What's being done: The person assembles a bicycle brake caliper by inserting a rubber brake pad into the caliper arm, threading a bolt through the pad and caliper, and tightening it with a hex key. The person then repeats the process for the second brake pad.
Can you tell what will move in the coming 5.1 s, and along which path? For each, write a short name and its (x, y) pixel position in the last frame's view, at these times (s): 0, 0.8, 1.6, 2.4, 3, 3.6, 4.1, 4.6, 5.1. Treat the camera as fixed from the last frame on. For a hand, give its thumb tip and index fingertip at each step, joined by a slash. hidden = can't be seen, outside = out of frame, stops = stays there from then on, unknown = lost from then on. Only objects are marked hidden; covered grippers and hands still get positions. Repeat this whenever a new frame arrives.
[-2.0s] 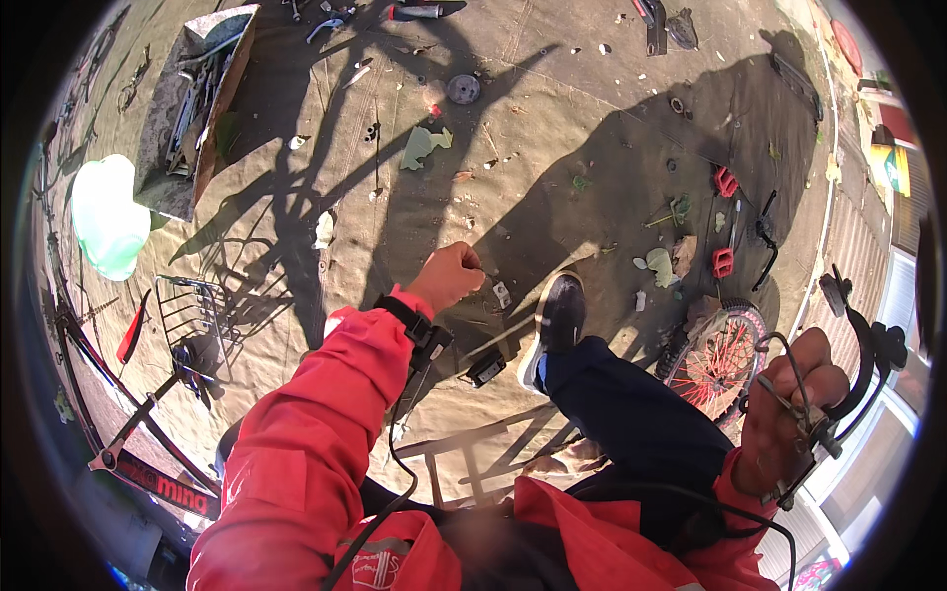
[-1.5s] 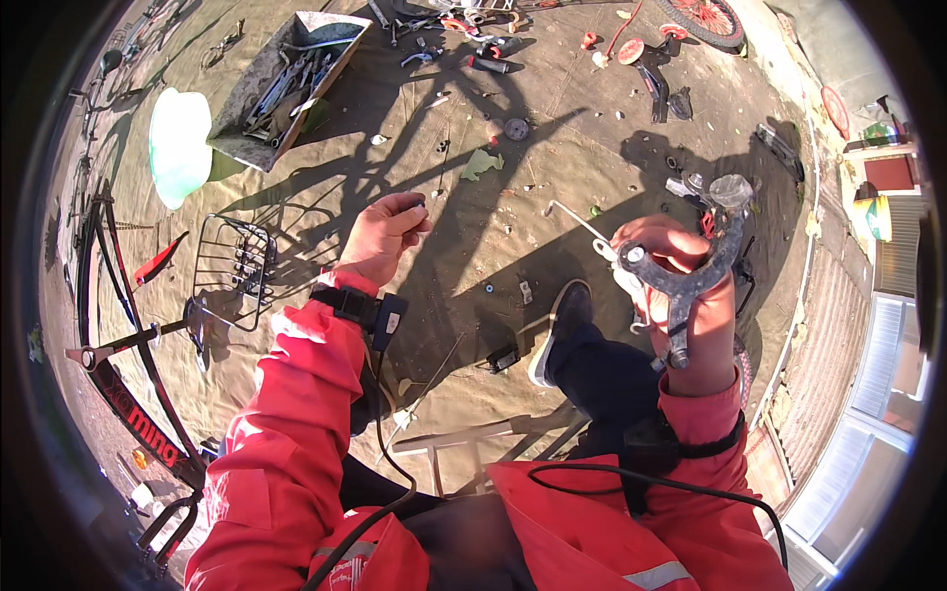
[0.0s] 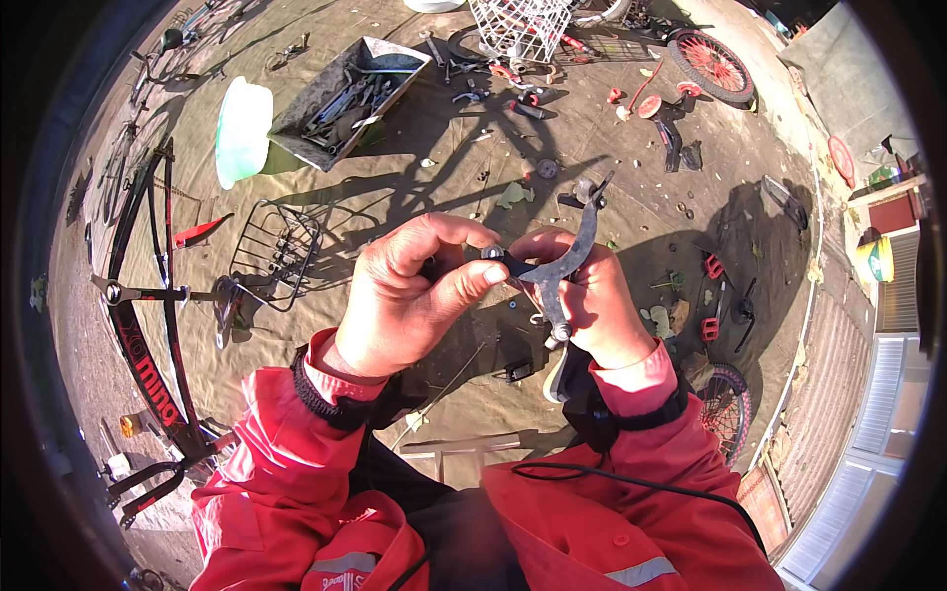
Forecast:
Y-shaped brake caliper arm with bolt and spring: (547, 276) (550, 260) (570, 231) (573, 226) (569, 229) (538, 245) (494, 310) (494, 346) (502, 345)
C-shaped brake caliper arm: (596, 199) (581, 225) (608, 213) (609, 210) (605, 210) (576, 219) (520, 268) (515, 304) (517, 298)
left hand: (498, 275)/(490, 249) (496, 277)/(497, 247) (493, 261)/(497, 248) (412, 221)/(423, 204) (388, 180)/(415, 182) (440, 200)/(450, 199) (484, 260)/(496, 236) (490, 296)/(516, 285) (480, 285)/(500, 273)
right hand: (535, 277)/(512, 259) (522, 275)/(513, 251) (543, 248)/(533, 228) (546, 244)/(533, 234) (545, 246)/(532, 238) (521, 277)/(507, 258) (481, 346)/(473, 326) (485, 382)/(474, 363) (503, 390)/(487, 376)

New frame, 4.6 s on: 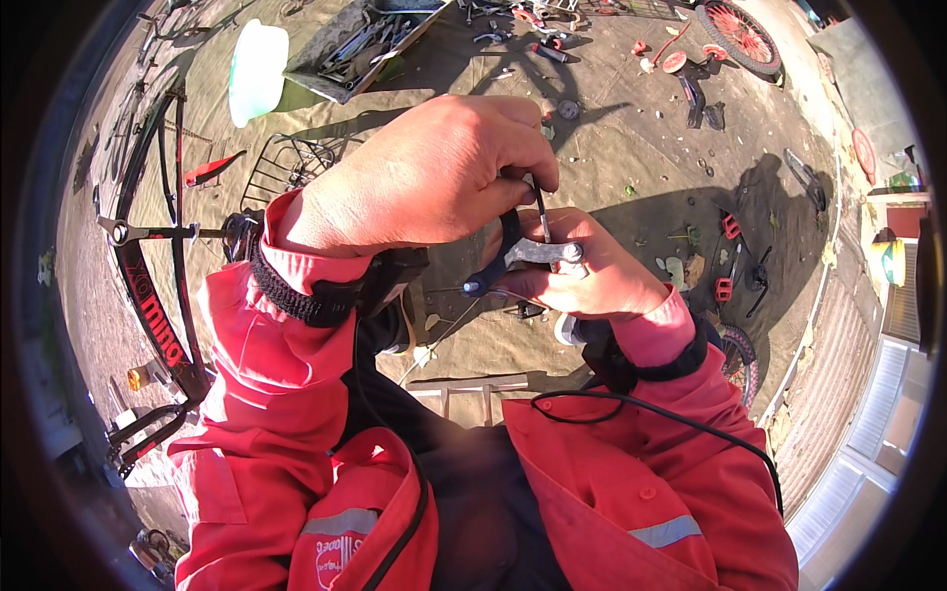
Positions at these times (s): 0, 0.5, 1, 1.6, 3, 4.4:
Y-shaped brake caliper arm with bolt and spring: (513, 248) (522, 249) (539, 240) (593, 185) (636, 137) (608, 177)
C-shaped brake caliper arm: (539, 199) (542, 185) (548, 163) (512, 14) (603, 106) (543, 196)
left hand: (513, 187)/(541, 176) (505, 169)/(526, 156) (506, 149)/(519, 131) (413, 34)/(430, 54) (534, 148)/(548, 170) (496, 147)/(479, 143)
right hand: (502, 288)/(492, 265) (521, 298)/(505, 281) (523, 294)/(512, 276) (575, 237)/(571, 186) (618, 162)/(610, 140) (592, 213)/(594, 180)

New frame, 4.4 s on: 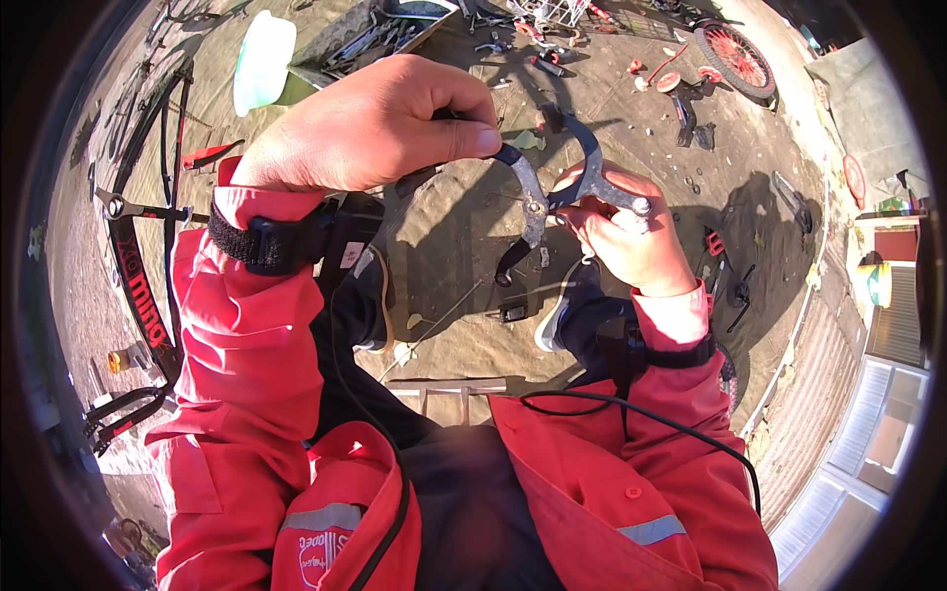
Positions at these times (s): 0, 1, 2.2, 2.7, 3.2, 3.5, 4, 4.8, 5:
Y-shaped brake caliper arm with bolt and spring: (592, 180) (619, 159) (628, 146) (625, 145) (626, 145) (626, 143) (623, 140) (617, 140) (603, 134)
C-shaped brake caliper arm: (530, 189) (493, 114) (474, 38) (514, 63) (521, 64) (525, 64) (575, 148) (578, 158) (576, 157)
left hand: (489, 141)/(473, 138) (420, 80)/(417, 97) (403, 56)/(416, 73) (445, 79)/(464, 101) (459, 88)/(459, 112) (467, 95)/(469, 115) (525, 198)/(517, 167) (516, 204)/(512, 174) (513, 205)/(515, 178)
right hand: (576, 214)/(579, 181) (598, 201)/(614, 149) (604, 183)/(590, 166) (600, 180)/(587, 169) stops

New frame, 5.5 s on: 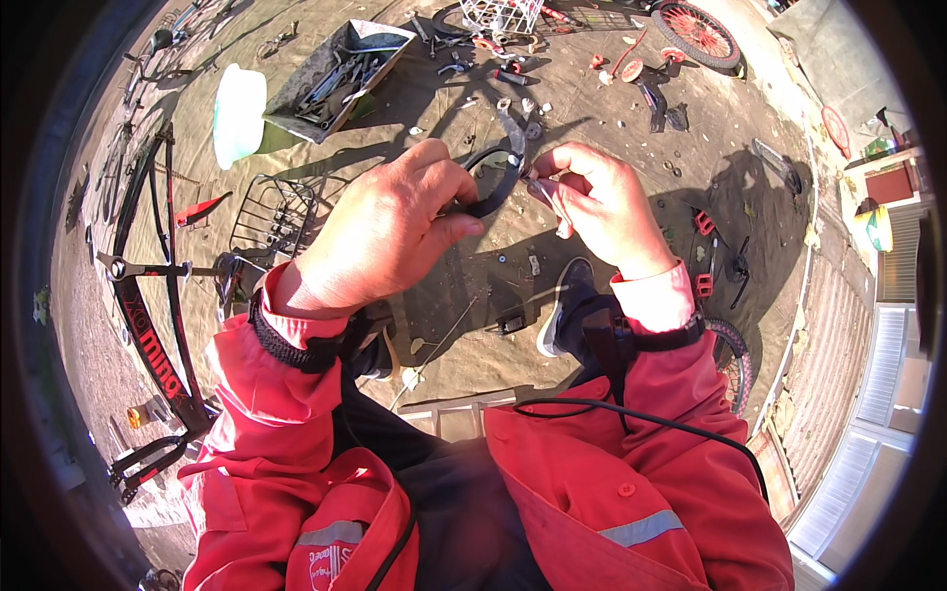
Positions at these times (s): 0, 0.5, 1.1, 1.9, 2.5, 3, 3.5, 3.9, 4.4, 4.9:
Y-shaped brake caliper arm with bolt and spring: (515, 136) (508, 144) (507, 153) (493, 165) (499, 182) (504, 181) (537, 145) (553, 133) (553, 133) (536, 136)
C-shaped brake caliper arm: (511, 174) (514, 180) (517, 211) (537, 240) (534, 260) (536, 258) (551, 228) (549, 208) (542, 200) (525, 187)
left hand: (468, 227)/(461, 201) (468, 231)/(459, 206) (455, 204)/(440, 188) (441, 195)/(437, 199) (441, 195)/(432, 192) (435, 174)/(429, 185) (419, 140)/(436, 188) (451, 171)/(444, 203) (464, 189)/(456, 190) (505, 211)/(501, 194)
right hand: (549, 184)/(536, 179) (540, 161)/(513, 182) (532, 174)/(502, 185) (540, 191)/(506, 198) (520, 210)/(502, 227) (523, 205)/(503, 224) (552, 171)/(526, 183) (556, 158)/(532, 163) (544, 156)/(536, 167) (529, 152)/(513, 165)

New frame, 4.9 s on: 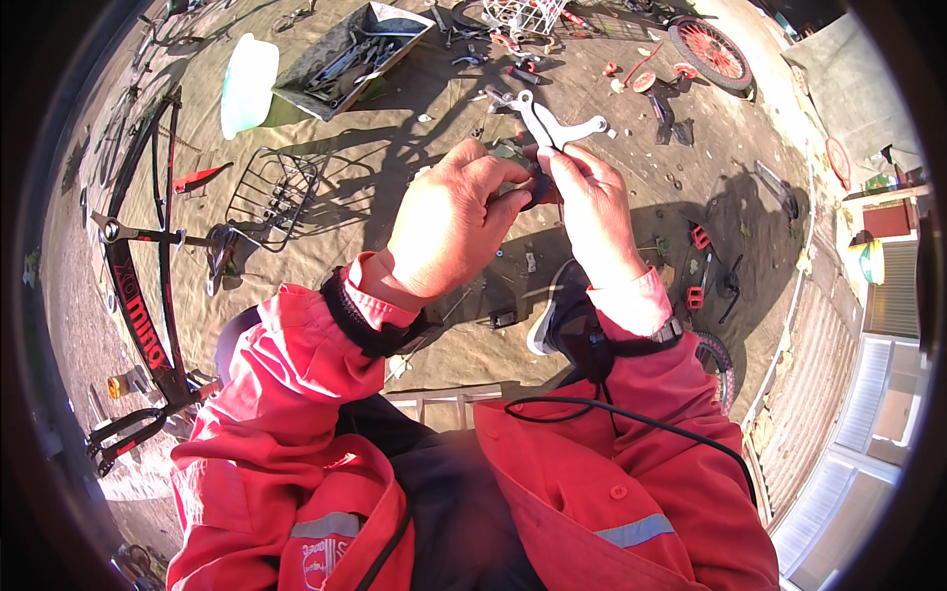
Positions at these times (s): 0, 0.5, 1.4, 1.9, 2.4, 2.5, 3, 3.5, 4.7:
Y-shaped brake caliper arm with bolt and spring: (556, 133) (542, 135) (550, 134) (550, 136) (565, 139) (575, 139) (579, 140) (583, 135) (588, 131)
C-shaped brake caliper arm: (542, 180) (530, 172) (525, 194) (523, 201) (548, 209) (557, 217) (569, 227) (567, 208) (566, 200)
left hand: (521, 202)/(518, 184) (520, 193)/(513, 178) (466, 157)/(461, 147) (470, 156)/(464, 147) (480, 159)/(472, 152) (489, 159)/(479, 155) (489, 170)/(481, 163) (473, 158)/(466, 162) (426, 142)/(450, 132)
right hand: (548, 148)/(531, 158) (532, 154)/(512, 153) (543, 152)/(518, 147) (545, 154)/(514, 151) (566, 157)/(524, 157) (578, 159)/(531, 155) (593, 167)/(541, 167) (588, 158)/(537, 157) (589, 148)/(542, 146)

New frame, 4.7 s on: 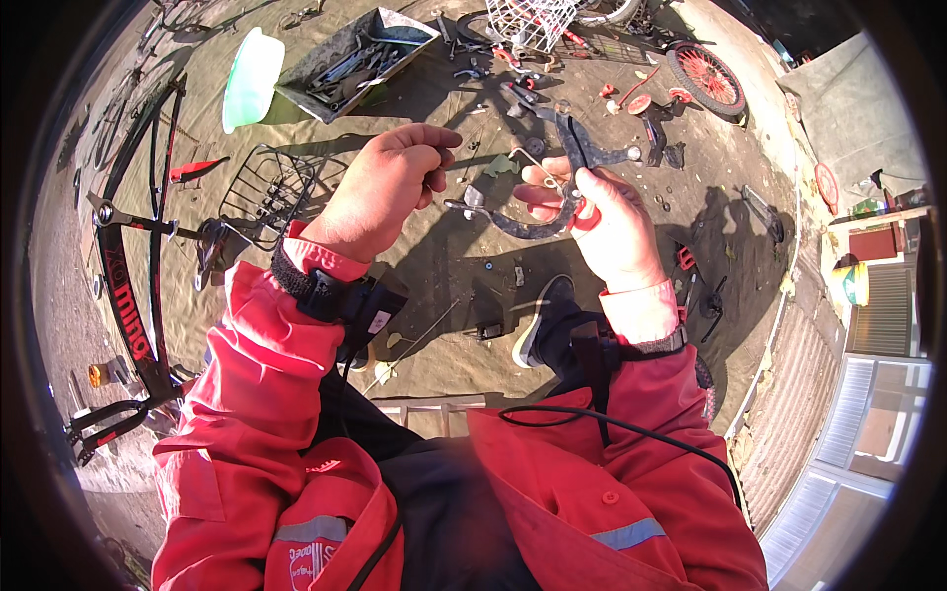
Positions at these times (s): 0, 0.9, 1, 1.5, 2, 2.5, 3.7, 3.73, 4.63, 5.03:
Y-shaped brake caliper arm with bolt and spring: (590, 152) (589, 151) (589, 150) (591, 148) (601, 142) (606, 143) (599, 143) (597, 143) (555, 155) (550, 157)
C-shaped brake caliper arm: (565, 216) (566, 215) (566, 215) (565, 211) (572, 187) (576, 182) (570, 185) (568, 186) (532, 204) (527, 203)
right hand: (591, 168)/(546, 163) (590, 167)/(547, 163) (590, 167)/(547, 163) (591, 165)/(548, 161) (599, 156)/(563, 150) (603, 154)/(571, 147) (597, 156)/(565, 150) (593, 157)/(562, 152) (553, 170)/(525, 169) (548, 174)/(518, 171)

